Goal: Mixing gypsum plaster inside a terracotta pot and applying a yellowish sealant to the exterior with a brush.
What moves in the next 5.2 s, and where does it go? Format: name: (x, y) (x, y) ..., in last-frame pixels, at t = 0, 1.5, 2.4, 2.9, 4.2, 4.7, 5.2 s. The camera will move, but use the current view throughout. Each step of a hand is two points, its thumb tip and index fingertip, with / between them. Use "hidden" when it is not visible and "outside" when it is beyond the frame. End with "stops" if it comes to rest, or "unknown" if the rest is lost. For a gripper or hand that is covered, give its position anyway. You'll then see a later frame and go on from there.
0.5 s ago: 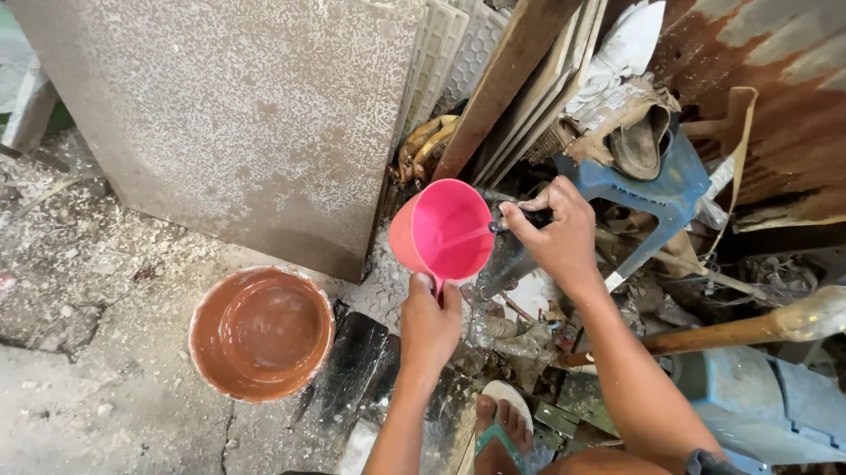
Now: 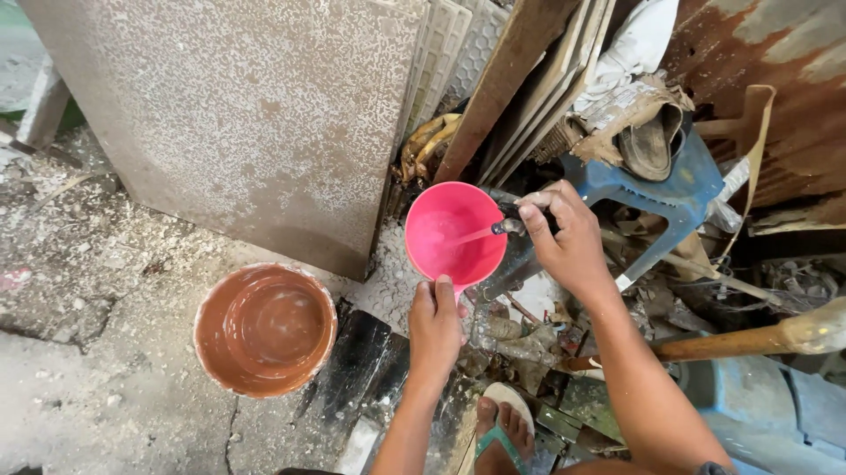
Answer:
pink plastic water dipper: (455, 235) (448, 238) (451, 241) (459, 245) (446, 251) (248, 319) (196, 343)
left hand: (443, 277)/(454, 294) (451, 279)/(449, 298) (453, 283)/(450, 304) (457, 286)/(453, 304) (442, 295)/(433, 319) (275, 352)/(265, 367) (241, 376)/(228, 385)
right hand: (523, 209)/(528, 207) (540, 213)/(520, 202) (541, 222)/(523, 225) (550, 233)/(530, 235) (556, 231)/(545, 243) (396, 297)/(383, 294) (376, 331)/(363, 330)

